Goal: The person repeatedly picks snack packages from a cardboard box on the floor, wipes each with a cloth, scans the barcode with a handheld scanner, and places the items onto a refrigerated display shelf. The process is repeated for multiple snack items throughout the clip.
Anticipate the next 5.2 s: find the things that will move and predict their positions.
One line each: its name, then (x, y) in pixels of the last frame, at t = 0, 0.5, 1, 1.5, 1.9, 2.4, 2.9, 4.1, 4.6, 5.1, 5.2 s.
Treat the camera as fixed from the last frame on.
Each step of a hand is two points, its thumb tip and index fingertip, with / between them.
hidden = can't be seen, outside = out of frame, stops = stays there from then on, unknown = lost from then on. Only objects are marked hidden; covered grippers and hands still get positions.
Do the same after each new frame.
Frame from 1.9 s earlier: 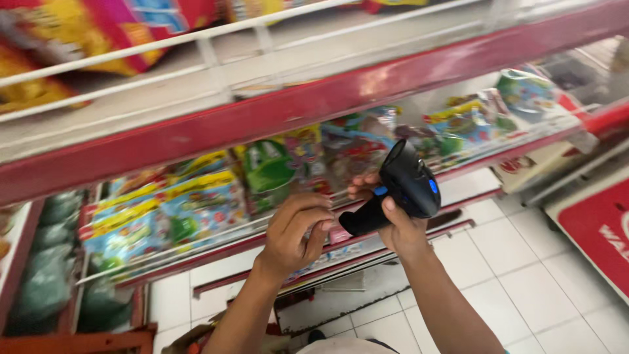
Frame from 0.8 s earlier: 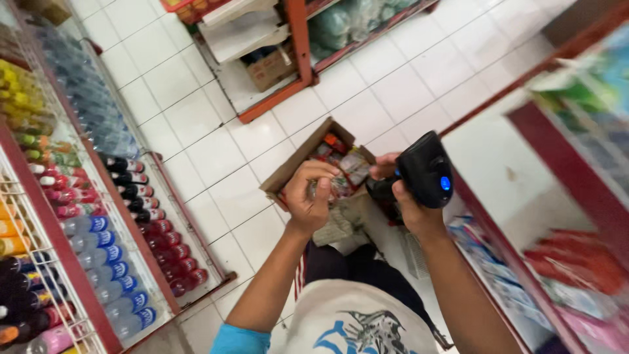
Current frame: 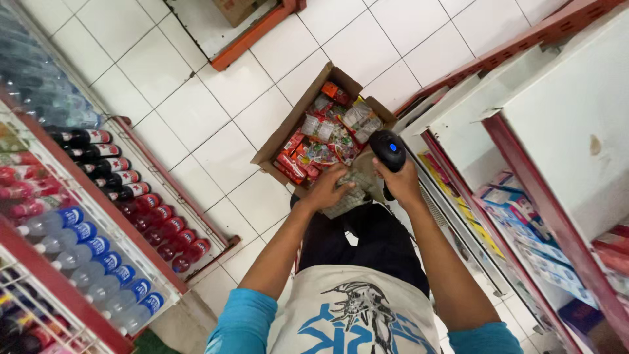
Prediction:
black handheld barcode scanner: (387, 154) (316, 114) (20, 26) outside outside outside outside outside outside outside outside
checkered cloth: (344, 199) (263, 178) (48, 106) outside hidden hidden hidden outside outside outside outside
plain beige cloth: (366, 179) (286, 146) (25, 4) outside outside outside outside outside outside outside outside
left hand: (353, 186)/(352, 171) (271, 140)/(269, 113) (13, 35)/(33, 18) outside outside outside outside outside outside unknown
right hand: (375, 161)/(379, 161) (300, 134)/(310, 111) (6, 54)/(26, 40) outside outside outside outside outside outside outside outside

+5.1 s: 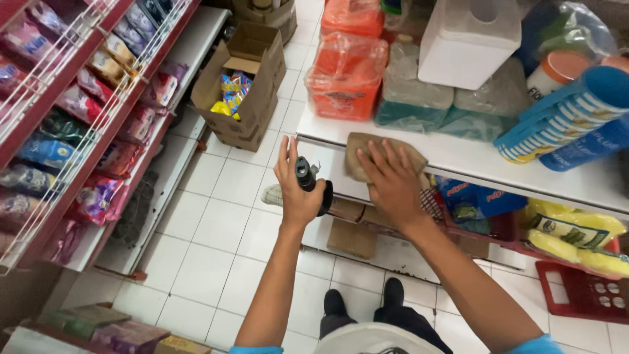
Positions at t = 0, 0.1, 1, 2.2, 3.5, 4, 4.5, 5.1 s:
black handheld barcode scanner: (309, 180) (308, 179) (305, 178) (418, 206) outside outside (513, 133) (395, 113)
checkered cloth: (273, 196) (272, 193) (267, 189) (373, 181) outside outside (541, 93) (419, 84)
plain beige cloth: (383, 157) (376, 158) (344, 142) (497, 188) outside outside outside (563, 20)
left hand: (320, 182)/(296, 139) (317, 179)/(290, 136) (313, 181)/(291, 136) (420, 208)/(432, 167) outside outside (528, 140)/(543, 16) (422, 117)/(397, 8)
right hand: (372, 178)/(359, 150) (362, 177)/(347, 147) (324, 159)/(311, 131) (470, 205)/(480, 170) outside outside (603, 54)/outside (503, 42)/outside

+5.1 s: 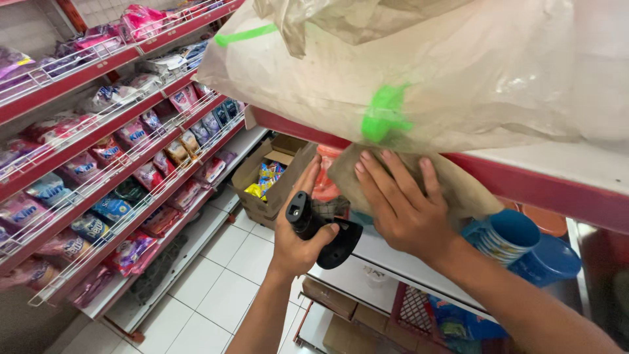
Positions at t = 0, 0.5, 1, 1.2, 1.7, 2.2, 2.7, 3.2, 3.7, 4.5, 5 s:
black handheld barcode scanner: (314, 224) (292, 243) (268, 225) (275, 215) (305, 209) (399, 247) (592, 318) outside outside outside outside
checkered cloth: (332, 207) (299, 208) (269, 209) (273, 196) (305, 191) (370, 213) (594, 282) outside outside outside outside
plain beige cloth: (413, 184) (358, 191) (264, 151) (283, 125) (320, 144) (456, 192) outside outside outside outside outside
left hand: (335, 229)/(319, 164) (304, 251)/(289, 189) (274, 229)/(253, 169) (282, 214)/(261, 154) (311, 217)/(301, 150) (422, 258)/(432, 193) outside outside outside outside outside
right hand: (381, 191)/(363, 163) (332, 220)/(322, 206) (272, 182)/(253, 167) (298, 163)/(280, 139) (331, 179)/(315, 151) (461, 218)/(447, 191) outside outside outside outside outside

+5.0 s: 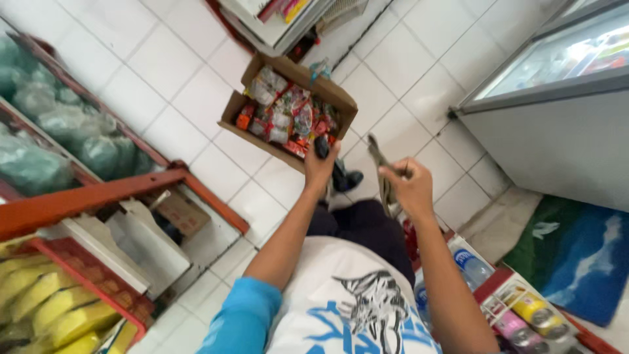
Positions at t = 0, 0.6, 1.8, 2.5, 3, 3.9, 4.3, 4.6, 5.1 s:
black handheld barcode scanner: (335, 167) (324, 126) (296, 131) stops
checkered cloth: (302, 211) (332, 144) (314, 131) stops
plain beige cloth: (383, 175) (385, 121) (340, 105) stops
pink and red jelly snack pack: hidden hidden (295, 103) (295, 103) (295, 103) (282, 120) (302, 95) (361, 40) outside
left hand: (337, 148)/(329, 150) (307, 121)/(307, 130) (302, 148)/(298, 141) (292, 144)/(283, 135) (299, 142)/(292, 134) (259, 130)/(261, 122) (299, 106)/(259, 81) (336, 44)/(319, 17) outside
right hand: (381, 170)/(388, 172) (389, 109)/(395, 111) (337, 133)/(339, 124) (301, 118)/(299, 108) (301, 126)/(293, 115) (304, 113)/(295, 119) (339, 87)/(336, 78) (395, 19)/(391, 10) outside

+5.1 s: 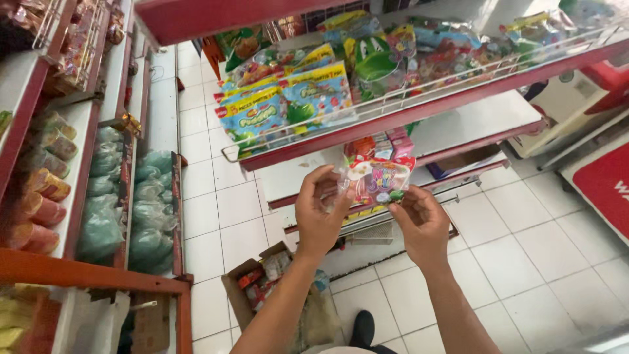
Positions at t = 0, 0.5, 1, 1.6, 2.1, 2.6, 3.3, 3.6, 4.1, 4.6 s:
pink and red jelly snack pack: (378, 179) (434, 81) (457, 52) (458, 48) (460, 46) (452, 46) hidden hidden hidden hidden
left hand: (352, 194)/(336, 172) (412, 111)/(417, 100) (450, 77)/(453, 59) (454, 84)/(453, 66) (454, 87)/(450, 67) (421, 132)/(422, 121) (269, 327)/(266, 320) (258, 328)/(249, 316) (260, 339)/(247, 322) (261, 333)/(244, 315)
right hand: (392, 207)/(400, 186) (458, 107)/(471, 95) (481, 62)/(486, 56) (480, 60)/(487, 60) (473, 60)/(481, 59) (426, 127)/(423, 122) (288, 314)/(288, 312) (274, 302)/(277, 298) (273, 310)/(273, 304) (269, 294)/(268, 297)

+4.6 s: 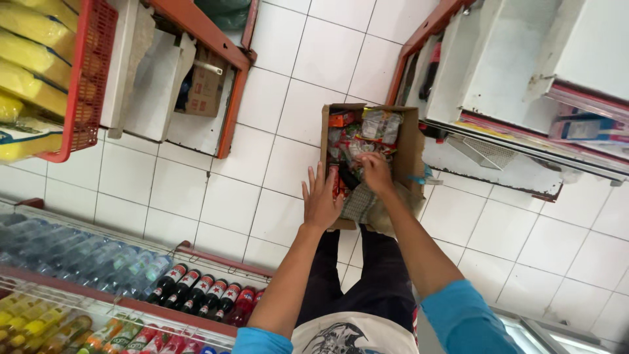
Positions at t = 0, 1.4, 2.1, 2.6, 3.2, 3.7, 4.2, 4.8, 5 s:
black handheld barcode scanner: (348, 177) (367, 180) (448, 201) (471, 218) (459, 210) (447, 235) (410, 253) (414, 225) (395, 196)
red-edged snack pack with white label: hidden (327, 188) (362, 199) (377, 208) (374, 205) (371, 202) (358, 193) (335, 182) (329, 197)
left hand: (341, 197)/(332, 167) (325, 193)/(313, 185) (356, 214)/(357, 193) (359, 240)/(338, 191) (381, 242)/(356, 203) (385, 236)/(324, 169) (375, 227)/(317, 168) (349, 209)/(296, 168) (331, 215)/(291, 175)
right hand: (363, 156)/(356, 157) (358, 179)/(377, 173) (415, 223)/(421, 208) (411, 237)/(432, 215) (401, 238)/(420, 214) (412, 247)/(420, 232) (383, 275)/(392, 253) (391, 235)/(394, 217) (379, 201)/(379, 201)

